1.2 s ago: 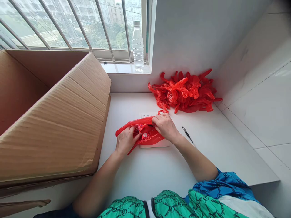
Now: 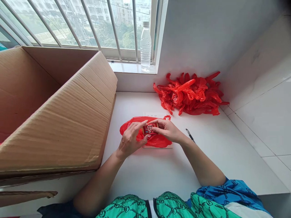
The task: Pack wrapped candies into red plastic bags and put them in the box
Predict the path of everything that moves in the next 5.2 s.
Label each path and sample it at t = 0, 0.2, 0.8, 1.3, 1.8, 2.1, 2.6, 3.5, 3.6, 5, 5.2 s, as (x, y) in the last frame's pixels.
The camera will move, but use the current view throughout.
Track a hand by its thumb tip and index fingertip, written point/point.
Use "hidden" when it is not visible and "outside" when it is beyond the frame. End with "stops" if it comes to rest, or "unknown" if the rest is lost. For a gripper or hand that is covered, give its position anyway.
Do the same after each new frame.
red plastic bag of candies: (146, 134) (146, 134) (146, 134) (153, 131) (151, 130) (150, 131) (150, 131) (152, 132) (152, 132) (152, 133) (158, 132)
dark red wrapped candy: (150, 128) (150, 129) (150, 129) (143, 123) hidden hidden hidden hidden hidden hidden hidden
left hand: (147, 135)/(148, 122) (148, 136)/(146, 120) (147, 131)/(146, 122) (139, 128)/(141, 123) (147, 135)/(149, 130) (145, 130)/(146, 122) (145, 130)/(146, 123) (154, 143)/(149, 147) (154, 143)/(149, 147) (132, 151)/(126, 149) (136, 145)/(133, 145)
right hand: (152, 129)/(148, 126) (153, 128)/(149, 125) (153, 132)/(149, 128) (164, 126)/(164, 127) (162, 122)/(163, 124) (156, 124)/(155, 129) (155, 127)/(151, 131) (162, 121)/(160, 122) (161, 120)/(158, 121) (175, 122)/(179, 125) (186, 107)/(185, 110)

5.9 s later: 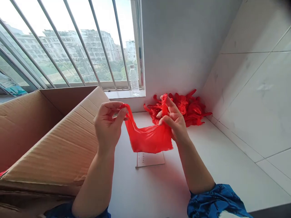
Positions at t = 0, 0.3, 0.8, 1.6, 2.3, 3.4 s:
red plastic bag of candies: (150, 138) (147, 142) (145, 144) (143, 146) (149, 151) (149, 152)
left hand: (128, 111)/(123, 107) (145, 124)/(141, 114) (140, 126)/(145, 122) (126, 126)/(127, 124) (146, 143)/(147, 135) (144, 144)/(144, 143)
right hand: (162, 117)/(163, 98) (146, 121)/(140, 119) (145, 128)/(144, 126) (165, 149)/(174, 154) (145, 148)/(146, 135) (147, 149)/(147, 139)

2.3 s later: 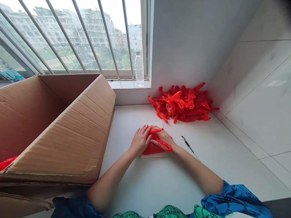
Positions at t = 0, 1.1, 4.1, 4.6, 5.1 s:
red plastic bag of candies: hidden hidden hidden (170, 103) (154, 119)
left hand: (150, 135)/(152, 127) (149, 136)/(149, 135) unknown
right hand: (150, 140)/(150, 127) (152, 140)/(151, 131) (150, 154)/(148, 159) (168, 104)/(171, 101) (166, 110)/(161, 110)

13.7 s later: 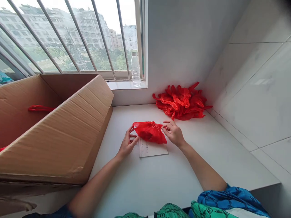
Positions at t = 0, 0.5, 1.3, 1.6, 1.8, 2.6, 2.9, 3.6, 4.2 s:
red plastic bag of candies: (151, 132) (154, 132) (153, 139) (152, 137) (151, 137) (154, 137) stops
left hand: (138, 135)/(133, 125) (135, 129)/(136, 126) (148, 140)/(150, 138) (144, 134)/(144, 136) (139, 133)/(140, 134) (154, 142)/(152, 131) stops
right hand: (162, 128)/(162, 129) (164, 130)/(163, 132) (155, 141)/(159, 137) (160, 135)/(160, 136) (163, 138)/(162, 137) (155, 139)/(157, 129) (155, 139)/(157, 129) unknown

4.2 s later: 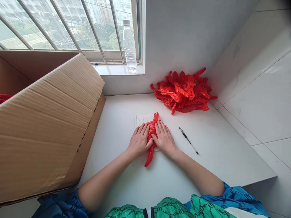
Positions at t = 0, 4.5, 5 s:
red plastic bag of candies: (152, 135) outside hidden

